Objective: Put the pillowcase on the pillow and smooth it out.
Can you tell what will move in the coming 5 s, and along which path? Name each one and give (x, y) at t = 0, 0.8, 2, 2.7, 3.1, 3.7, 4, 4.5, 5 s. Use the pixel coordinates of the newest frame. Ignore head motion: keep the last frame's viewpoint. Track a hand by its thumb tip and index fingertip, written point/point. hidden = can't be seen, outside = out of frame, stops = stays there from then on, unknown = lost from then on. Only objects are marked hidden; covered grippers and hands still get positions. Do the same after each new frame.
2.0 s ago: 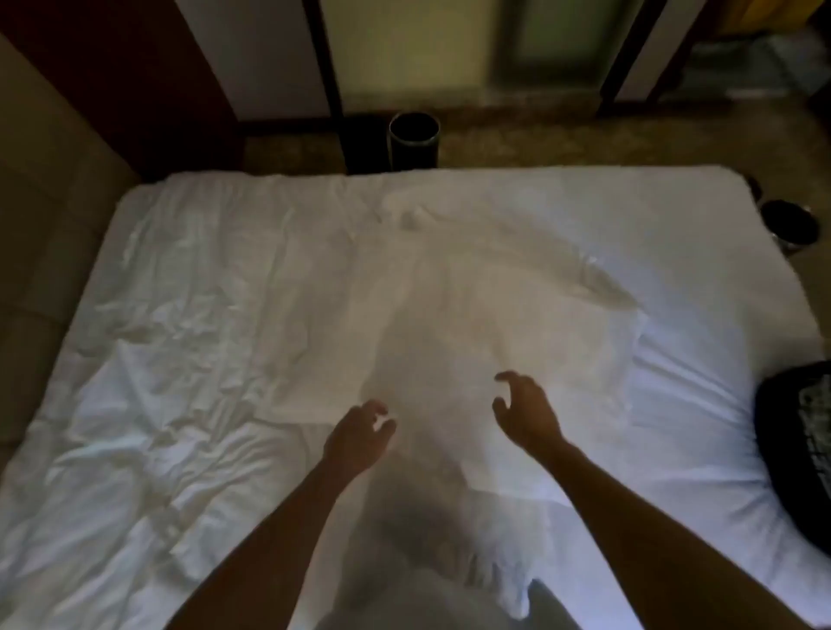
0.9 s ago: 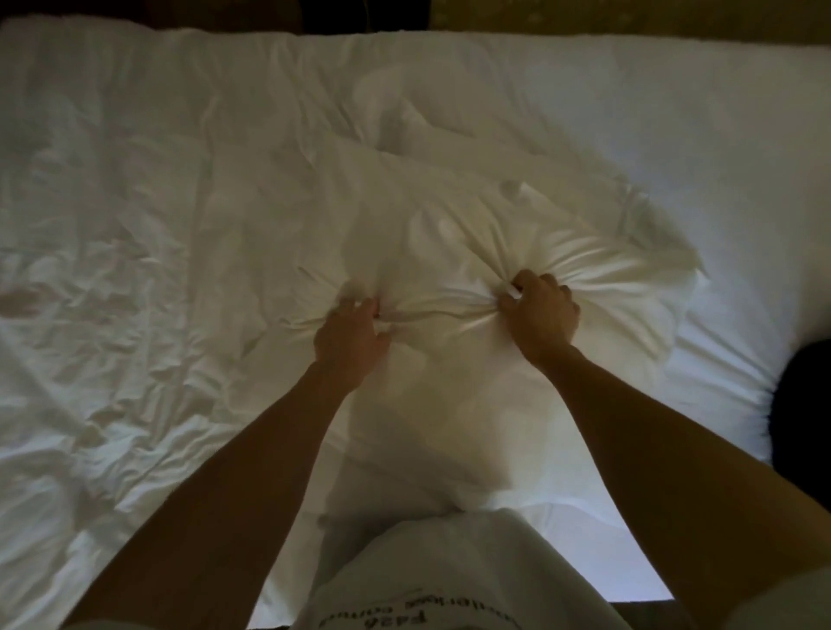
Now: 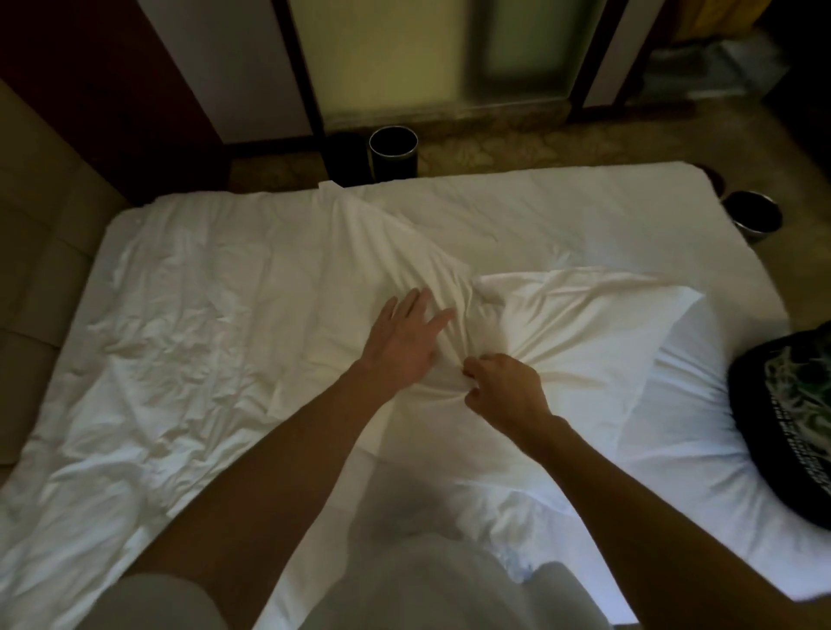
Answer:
white pillow in pillowcase: (474, 370) (476, 453) (505, 481) (476, 499) (414, 514) (350, 523) (365, 515) (431, 469) (471, 490)
left hand: (431, 351)/(445, 307) (418, 393)/(415, 357) (387, 423)/(380, 410) (329, 441)/(341, 441) (202, 419)/(216, 409) (123, 432)/(98, 443) (229, 409)/(227, 400) (376, 427)/(358, 397) (572, 453)/(542, 399)
right hand: (476, 389)/(467, 377) (490, 450)/(477, 410) (524, 404)/(516, 374) (455, 409)/(467, 395) (350, 431)/(352, 398) (347, 401)/(354, 385) (355, 408)/(362, 390) (551, 417)/(559, 377) (641, 449)/(624, 440)

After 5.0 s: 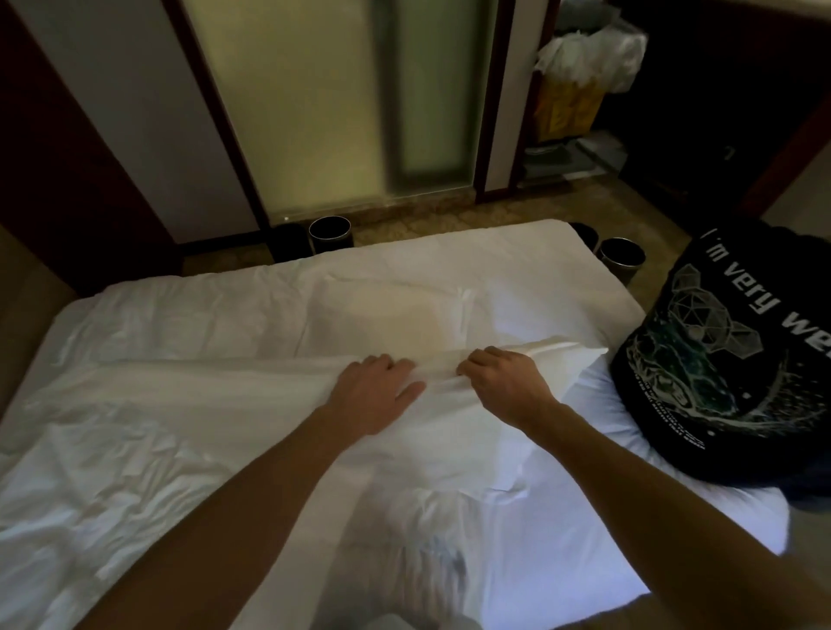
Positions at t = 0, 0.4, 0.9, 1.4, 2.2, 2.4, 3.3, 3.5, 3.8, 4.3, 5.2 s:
white pillow in pillowcase: (357, 431) (341, 421) (329, 407) (329, 410) (324, 415) (364, 433) (365, 428) (355, 436) (268, 449) outside outside
left hand: (422, 385)/(409, 360) (448, 407)/(448, 369) (454, 393)/(439, 361) (443, 387)/(423, 375) (424, 396)/(409, 377) (386, 404)/(366, 386) (273, 399)/(276, 382) (248, 407)/(254, 403) (121, 401)/(131, 399) outside outside
right hand: (481, 384)/(468, 378) (538, 395)/(524, 374) (598, 369)/(595, 360) (606, 380)/(610, 353) (439, 375)/(434, 356) (436, 383)/(426, 371) (446, 361)/(442, 353) (443, 362)/(440, 362) (368, 352)/(368, 351) (62, 395)/(61, 388) outside

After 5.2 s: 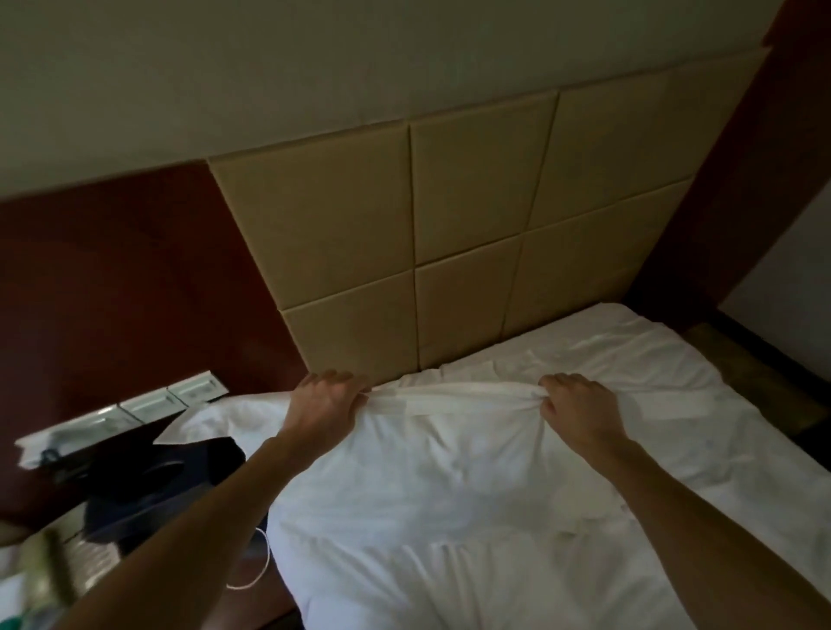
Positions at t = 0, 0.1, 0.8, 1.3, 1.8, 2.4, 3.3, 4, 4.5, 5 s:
white pillow in pillowcase: (448, 461) (454, 456) (432, 457) (330, 407) (298, 381) (317, 342) (340, 372) (334, 365) (326, 343) (334, 350)
left hand: (359, 396)/(361, 394) (369, 397)/(371, 391) (322, 402)/(326, 384) (222, 346)/(223, 335) (181, 325)/(179, 316) (206, 330)/(204, 319) (272, 372)/(265, 354) (249, 350)/(247, 347) (226, 333)/(226, 328) (245, 344)/(247, 329)
right hand: (549, 406)/(549, 398) (548, 391)/(546, 383) (556, 396)/(543, 384) (511, 353)/(493, 341) (418, 275)/(407, 270) (400, 267)/(393, 269) (417, 327)/(407, 316) (416, 304)/(410, 306) (410, 268)/(404, 272) (411, 295)/(398, 280)

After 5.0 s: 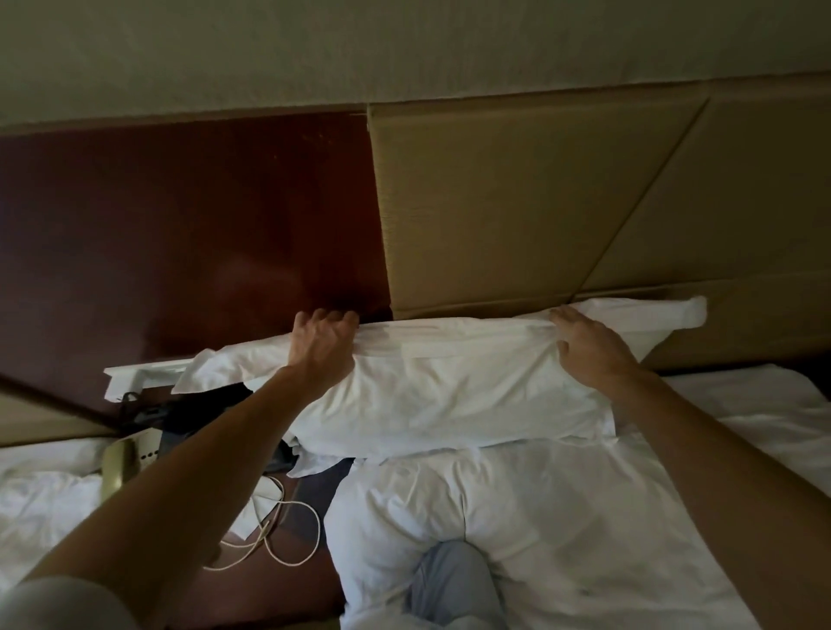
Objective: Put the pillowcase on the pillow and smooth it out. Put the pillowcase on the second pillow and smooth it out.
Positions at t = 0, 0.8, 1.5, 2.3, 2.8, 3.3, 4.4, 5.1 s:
white pillow in pillowcase: (448, 383) (456, 404) (445, 405) (440, 406) (446, 400) (444, 389) (444, 380) (451, 337)
left hand: (347, 346)/(352, 327) (591, 323)/(587, 305) (640, 296)/(637, 299) (627, 319)/(616, 302) (456, 354)/(444, 333) (345, 351)/(342, 347) (359, 358)/(355, 331) (571, 617)/(593, 564)
right hand: (566, 339)/(549, 310) (651, 414)/(639, 389) (583, 354)/(599, 343) (600, 355)/(624, 350) (575, 370)/(581, 357) (477, 381)/(475, 360) (430, 412)/(434, 377) outside

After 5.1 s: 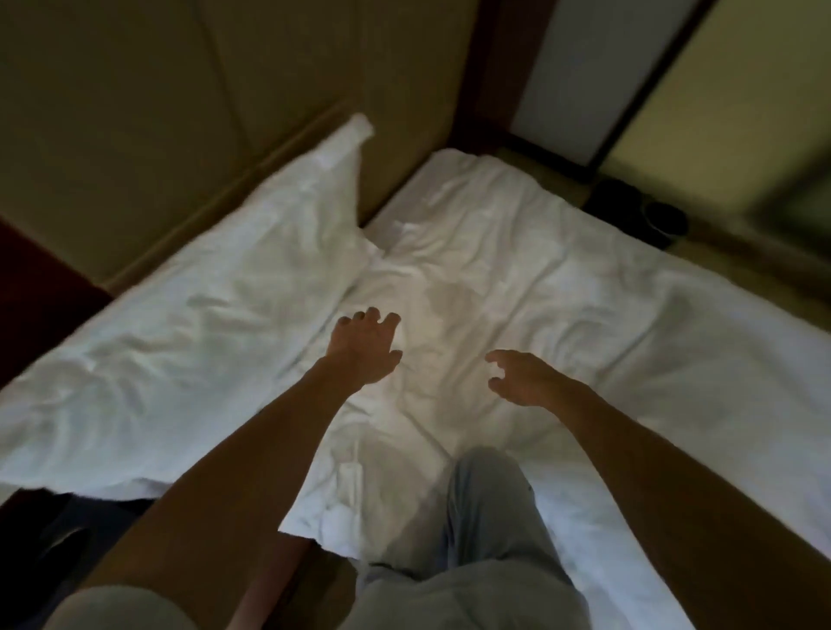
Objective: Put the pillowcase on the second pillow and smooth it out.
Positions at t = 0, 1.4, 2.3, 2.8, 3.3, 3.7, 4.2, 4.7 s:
white pillow in pillowcase: (708, 435) (708, 435) (717, 439) (703, 424) (600, 386) (559, 407) (555, 406) (543, 398)
left hand: (402, 348)/(393, 314) (580, 448)/(559, 423) (581, 432)/(564, 415) (628, 389)/(601, 359) (563, 313)/(555, 305) (479, 375)/(484, 352) (465, 404)/(461, 392) (465, 427)/(456, 408)
right hand: (490, 380)/(488, 355) (654, 444)/(625, 411) (680, 414)/(662, 398) (747, 374)/(746, 364) (703, 343)/(698, 335) (591, 404)/(586, 389) (533, 393)/(506, 347) (515, 388)/(504, 368)

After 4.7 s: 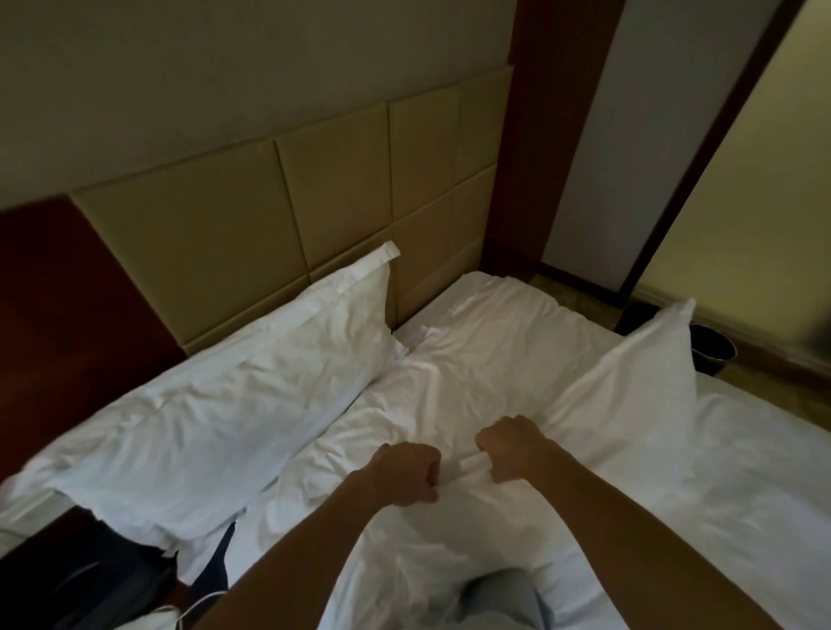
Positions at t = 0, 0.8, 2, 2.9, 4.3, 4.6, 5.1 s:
white pillow in pillowcase: (513, 474) (543, 463) (530, 460) (539, 473) (552, 439) (566, 428) (610, 433)
left hand: (436, 493)/(431, 475) (427, 400)/(439, 390) (456, 408)/(441, 387) (492, 432)/(493, 417) (558, 399)/(530, 400) (589, 402)/(561, 410) (651, 408)/(634, 374)
right hand: (492, 466)/(485, 447) (534, 433)/(536, 408) (511, 434)/(509, 422) (602, 457)/(589, 442) (638, 427)/(637, 386) (638, 364)/(675, 371) (717, 415)/(705, 427)

